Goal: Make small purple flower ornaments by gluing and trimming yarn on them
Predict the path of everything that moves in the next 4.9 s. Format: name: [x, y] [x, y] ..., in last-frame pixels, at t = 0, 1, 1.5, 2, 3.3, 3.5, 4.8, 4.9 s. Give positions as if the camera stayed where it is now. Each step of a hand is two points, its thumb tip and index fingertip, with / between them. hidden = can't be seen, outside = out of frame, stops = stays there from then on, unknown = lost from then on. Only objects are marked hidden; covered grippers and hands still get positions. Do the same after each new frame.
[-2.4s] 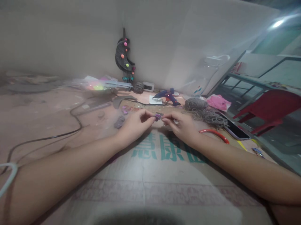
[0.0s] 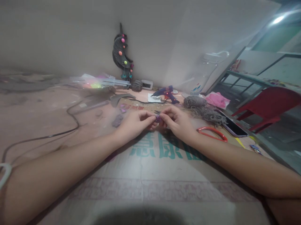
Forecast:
right hand: [159, 115]/[162, 117] [160, 116]/[160, 117] [158, 119]/[159, 114] [158, 117]/[160, 120] [158, 118]/[159, 121] [158, 118]/[159, 121] [158, 119]/[157, 121] [158, 119]/[157, 121]

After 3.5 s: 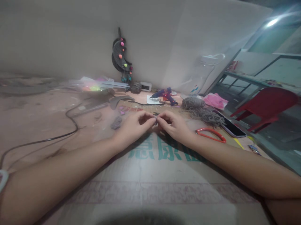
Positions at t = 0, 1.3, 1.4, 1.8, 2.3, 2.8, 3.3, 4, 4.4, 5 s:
left hand: [156, 120]/[155, 121] [155, 121]/[155, 119] [154, 121]/[155, 120] [155, 120]/[156, 120] [145, 112]/[149, 113] [154, 116]/[153, 116] [154, 122]/[154, 122] [150, 111]/[150, 112] [153, 115]/[152, 120] [151, 117]/[148, 119]

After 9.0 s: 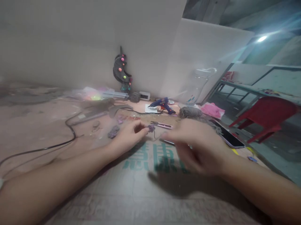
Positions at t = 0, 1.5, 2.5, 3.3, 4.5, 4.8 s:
right hand: [173, 146]/[164, 145] [153, 129]/[153, 134] [155, 126]/[156, 131] stops

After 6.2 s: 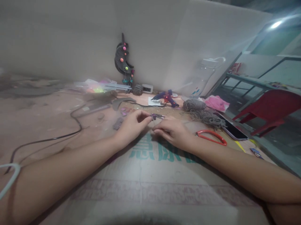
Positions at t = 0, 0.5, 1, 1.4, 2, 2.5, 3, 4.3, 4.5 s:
blue hot glue gun: [165, 96] [165, 96] [164, 96] [173, 92] [180, 114] [178, 119] stops
right hand: [154, 131]/[154, 133] [177, 103]/[177, 104] [164, 104]/[167, 100] [169, 99]/[171, 102] [173, 119]/[175, 119] [170, 125]/[174, 123] stops

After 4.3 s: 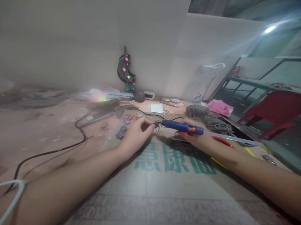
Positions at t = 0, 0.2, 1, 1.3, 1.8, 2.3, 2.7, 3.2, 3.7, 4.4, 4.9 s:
small purple flower ornament with yarn tail: [156, 125] [156, 125] [155, 124] [155, 124] [155, 123] [157, 124] [157, 124] [156, 124] [156, 124] [160, 127] [162, 128]
blue hot glue gun: [182, 128] [182, 128] [182, 127] [182, 127] [193, 109] [174, 100] [169, 102] stops
right hand: [175, 133]/[177, 130] [175, 132]/[177, 130] [174, 132]/[177, 129] [174, 132]/[179, 131] [185, 112]/[183, 121] [172, 105]/[172, 104] [169, 106]/[171, 105] unknown

